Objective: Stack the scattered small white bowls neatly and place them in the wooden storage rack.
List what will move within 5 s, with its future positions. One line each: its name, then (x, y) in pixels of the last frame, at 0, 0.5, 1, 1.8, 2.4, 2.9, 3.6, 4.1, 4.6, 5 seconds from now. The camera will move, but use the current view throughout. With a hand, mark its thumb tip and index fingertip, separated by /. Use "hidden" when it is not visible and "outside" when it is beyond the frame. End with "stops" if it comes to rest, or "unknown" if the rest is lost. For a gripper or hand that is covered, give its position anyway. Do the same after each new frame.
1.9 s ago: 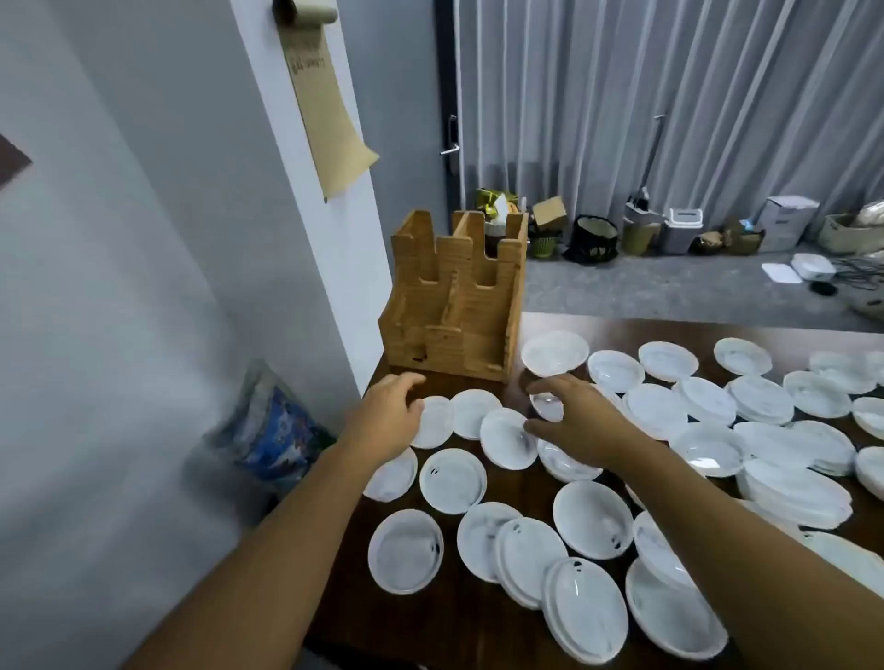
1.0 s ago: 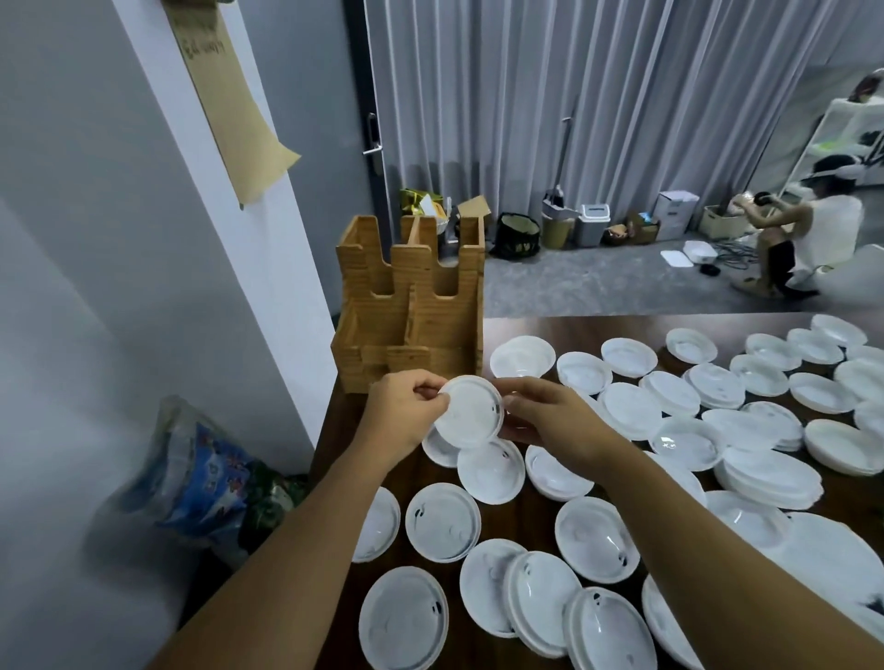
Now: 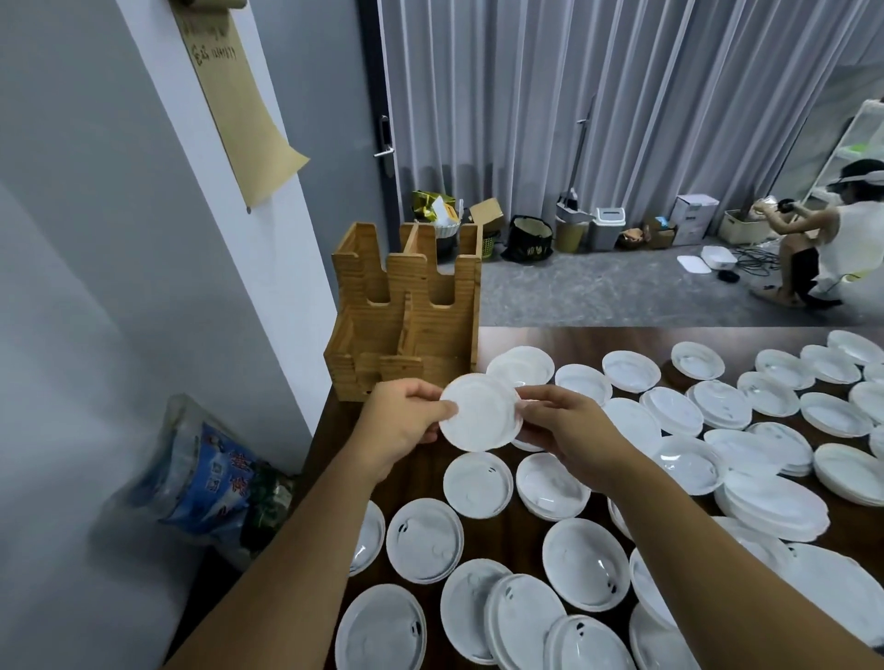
small white plastic bowl: (481, 412) (502, 421) (516, 427) (530, 419) hidden hidden hidden hidden hidden hidden
small white plastic bowl: (478, 485) (478, 485) (478, 485) (484, 431) (507, 427) (501, 424) (499, 422) (498, 418) (510, 427) (511, 424)
small white plastic bowl: (424, 540) (424, 540) (424, 540) (424, 540) (424, 540) (424, 540) (424, 540) (441, 489) (458, 484) (485, 405)
left hand: (451, 406)/(445, 399) (477, 413)/(467, 397) (500, 411)/(485, 393) (473, 402)/(469, 396) (501, 400)/(489, 387) (497, 403)/(489, 389) (438, 447)/(435, 437) (419, 471)/(407, 476) (438, 459)/(440, 448) (453, 401)/(449, 392)
right hand: (518, 407)/(511, 398) (532, 405)/(516, 402) (545, 410)/(535, 409) (551, 396)/(540, 398) (538, 405)/(523, 401) (532, 396)/(518, 408) (529, 407)/(519, 406) (531, 406)/(523, 405) (539, 413)/(536, 411) (531, 406)/(520, 390)

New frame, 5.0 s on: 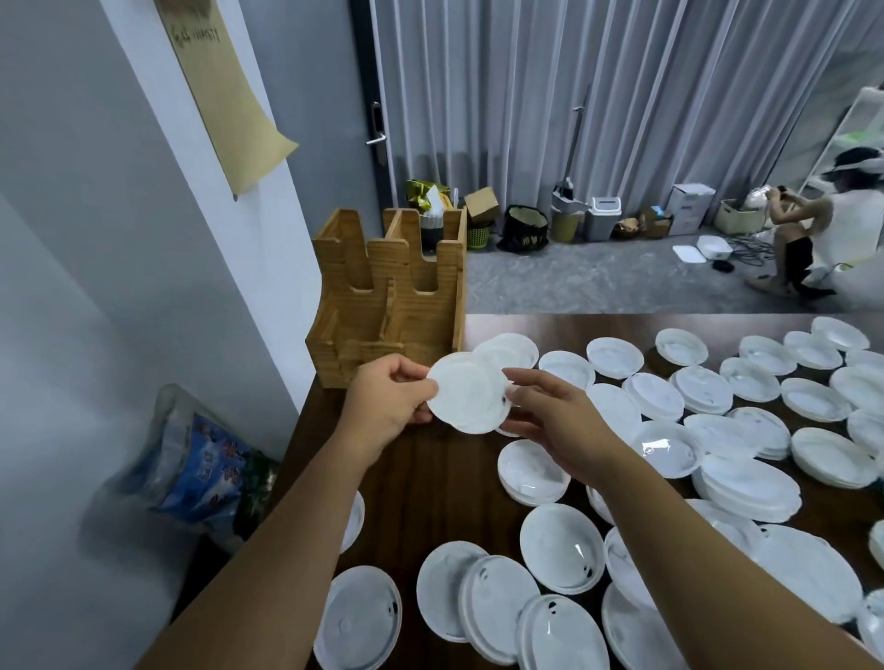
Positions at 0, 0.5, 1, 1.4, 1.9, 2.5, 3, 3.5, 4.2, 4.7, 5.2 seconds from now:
small white plastic bowl: (463, 390) (471, 390) (439, 396) (403, 427) (403, 429) hidden hidden hidden hidden hidden hidden
small white plastic bowl: (354, 521) (354, 521) (354, 521) (327, 521) (323, 442) (413, 410) (416, 403) (416, 406) (412, 407) (414, 410) (398, 365)
left hand: (433, 386)/(429, 378) (448, 388)/(434, 376) (422, 393)/(404, 381) (343, 477)/(333, 454) (315, 454)/(308, 428) (398, 414)/(383, 412) (403, 402)/(386, 380) (404, 401)/(386, 383) (409, 386)/(388, 376) (418, 399)/(412, 369) (384, 378)/(372, 372)
right hand: (510, 391)/(500, 376) (505, 372)/(485, 370) (469, 382)/(457, 377) (431, 404)/(421, 408) (433, 409)/(427, 407) (451, 400)/(435, 398) (451, 403)/(437, 392) (450, 420)/(431, 392) (445, 409)/(432, 390) (445, 385)/(432, 380) (433, 371)/(432, 360)

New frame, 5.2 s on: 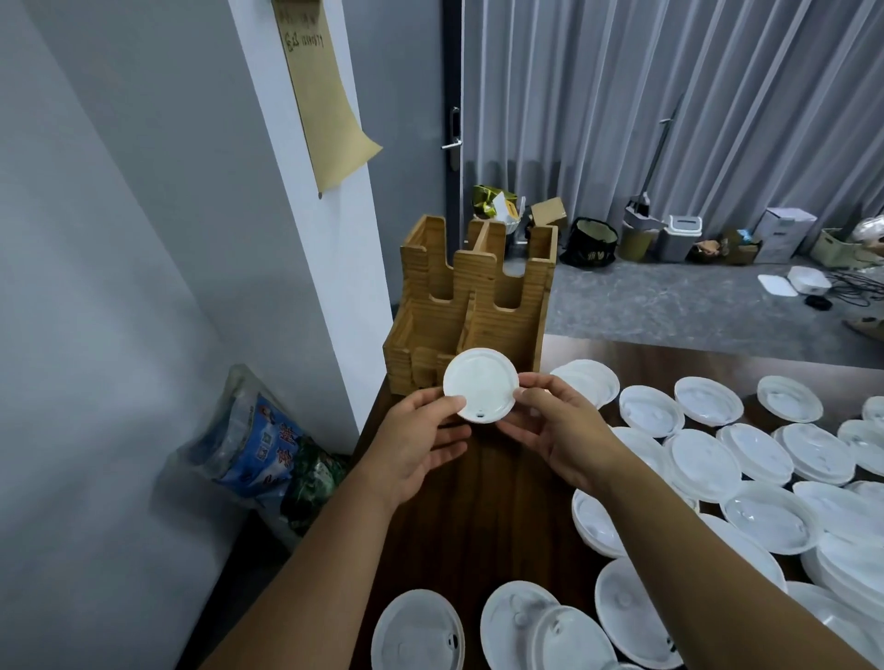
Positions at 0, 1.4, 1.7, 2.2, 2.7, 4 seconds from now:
small white plastic bowl: (481, 385) (421, 325) (420, 325) (416, 329) (421, 319) (432, 347)
left hand: (462, 396)/(448, 387) (414, 347)/(396, 343) (412, 340)/(396, 337) (415, 341)/(401, 348) (426, 343)/(406, 335) (430, 353)/(413, 369)
right hand: (514, 395)/(511, 382) (480, 364)/(471, 352) (482, 359)/(470, 352) (485, 352)/(469, 352) stops

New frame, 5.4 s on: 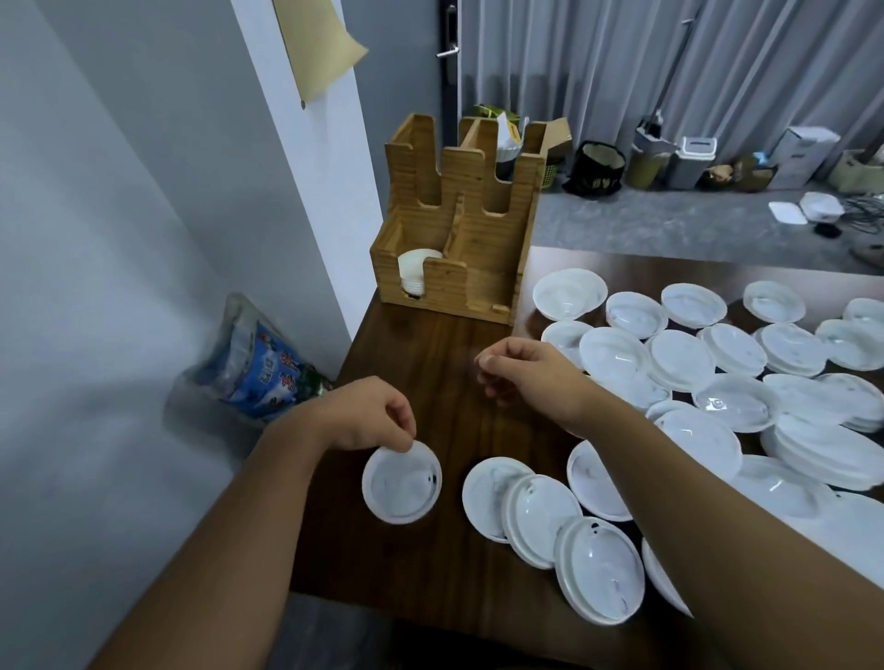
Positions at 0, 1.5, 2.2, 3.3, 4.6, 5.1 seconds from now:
small white plastic bowl: (402, 482) (526, 338) hidden hidden hidden hidden
small white plastic bowl: (490, 496) (452, 371) (516, 334) (542, 330) hidden hidden
small white plastic bowl: (540, 518) (540, 518) (540, 518) (517, 426) (549, 328) (559, 325)
left hand: (409, 445)/(413, 439) (444, 358)/(444, 340) (499, 337)/(491, 306) (510, 407)/(510, 392) (528, 300)/(520, 292) (543, 294)/(532, 290)
right hand: (484, 359)/(478, 368) (549, 338)/(543, 329) (552, 332)/(540, 318) (581, 327)/(572, 312) (586, 330)/(572, 311) (592, 333)/(577, 311)

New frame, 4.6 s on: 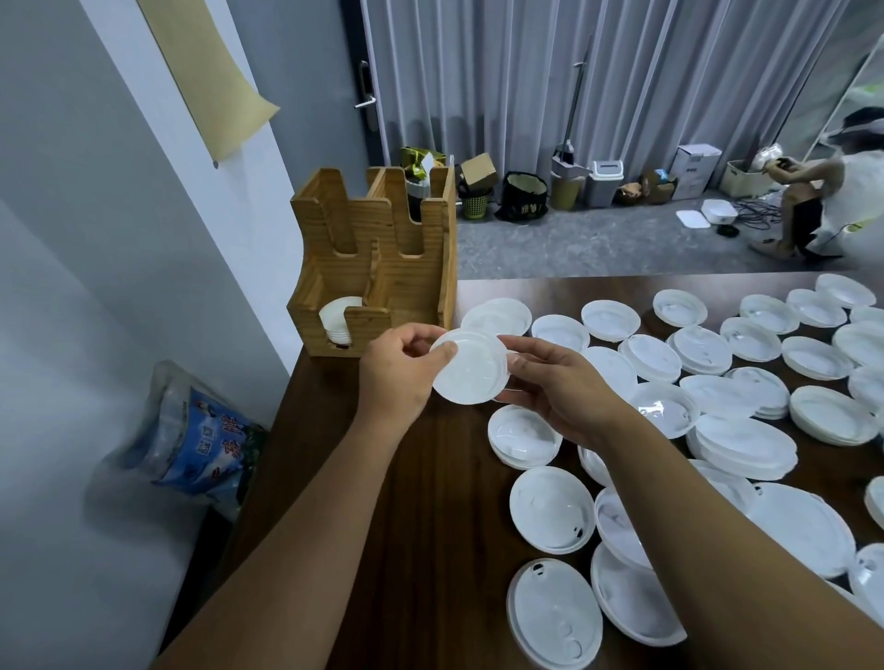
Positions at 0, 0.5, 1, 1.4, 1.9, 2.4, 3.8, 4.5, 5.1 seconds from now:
small white plastic bowl: (470, 366) (478, 363) (492, 370) (526, 347) (527, 352) (529, 362) hidden hidden hidden
small white plastic bowl: (552, 510) (552, 510) (552, 510) (552, 510) (544, 515) (488, 358) (494, 373) (405, 317) (324, 264)
left hand: (448, 340)/(440, 332) (462, 332)/(450, 330) (486, 339)/(463, 340) (491, 413)/(482, 417) (514, 499)/(498, 471) (468, 362)/(462, 336) (489, 347)/(492, 323) (397, 339)/(375, 331) (330, 284)/(326, 296)
right hand: (509, 362)/(493, 345) (514, 363)/(498, 344) (520, 368)/(505, 346) (557, 345)/(544, 326) (561, 349)/(549, 330) (548, 358)/(541, 338) (529, 340)/(513, 330) (444, 321)/(439, 314) (379, 279)/(377, 274)

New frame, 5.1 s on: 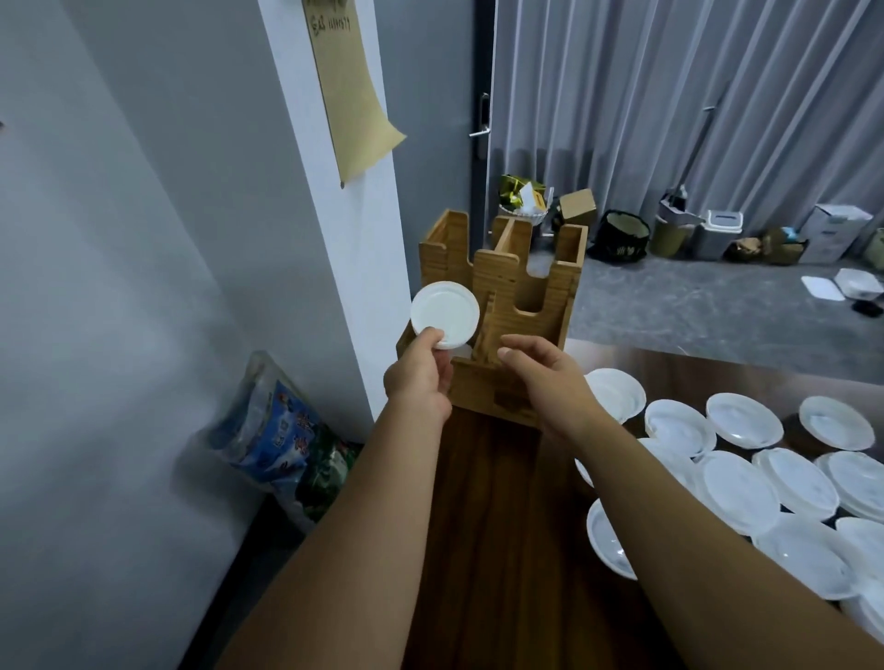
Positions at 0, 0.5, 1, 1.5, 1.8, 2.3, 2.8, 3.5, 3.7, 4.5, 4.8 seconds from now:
small white plastic bowl: (445, 315) (446, 338) (449, 343) (452, 343) (452, 342) (453, 343) (448, 349) stops
small white plastic bowl: outside outside outside outside outside outside outside outside outside (621, 646) (658, 501)
left hand: (445, 334)/(437, 343) (444, 340)/(429, 364) (411, 340)/(406, 342) (436, 368)/(457, 346) (442, 362)/(450, 355) (436, 362)/(452, 353) (414, 351)/(430, 350) (582, 509)/(584, 513) (615, 555)/(610, 555) outside/(630, 588) (632, 516)/(654, 512)
right hand: (500, 342)/(497, 335) (493, 368)/(494, 353) (496, 369)/(493, 358) (503, 379)/(492, 366) (506, 388)/(492, 375) (506, 389)/(491, 377) (507, 384)/(499, 376) (684, 492)/(657, 482) (704, 528)/(676, 515) (719, 535)/(695, 521) (717, 490)/(695, 510)

